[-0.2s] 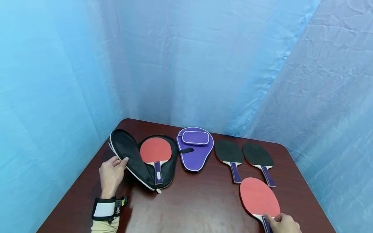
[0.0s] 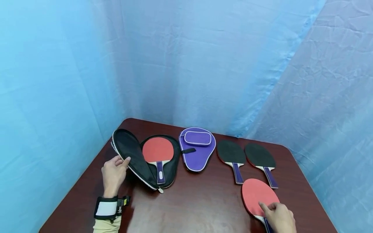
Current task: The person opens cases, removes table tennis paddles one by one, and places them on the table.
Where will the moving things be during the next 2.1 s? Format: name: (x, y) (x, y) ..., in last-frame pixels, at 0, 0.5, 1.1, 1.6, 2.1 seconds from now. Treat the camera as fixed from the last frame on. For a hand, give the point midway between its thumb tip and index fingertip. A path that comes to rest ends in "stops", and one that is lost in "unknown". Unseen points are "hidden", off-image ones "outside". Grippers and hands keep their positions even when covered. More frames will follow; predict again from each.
right hand: (262, 208) (207, 172) (163, 170) (161, 169) (158, 166)

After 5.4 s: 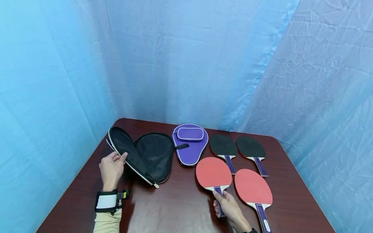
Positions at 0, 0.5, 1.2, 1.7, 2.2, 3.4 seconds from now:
right hand: (214, 192) (213, 192) (214, 194) (220, 194) (219, 195) (196, 172)

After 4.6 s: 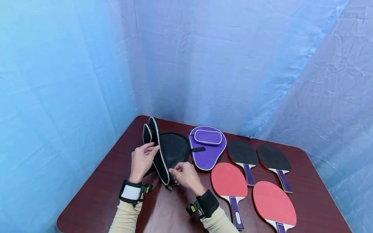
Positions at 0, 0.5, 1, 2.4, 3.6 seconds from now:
black paddle case: (166, 154) (171, 156) (171, 156) (169, 149) (169, 142)
left hand: (158, 144) (163, 148) (172, 151) (175, 160) (174, 151)
right hand: (172, 172) (185, 169) (193, 168) (201, 167) (208, 168)

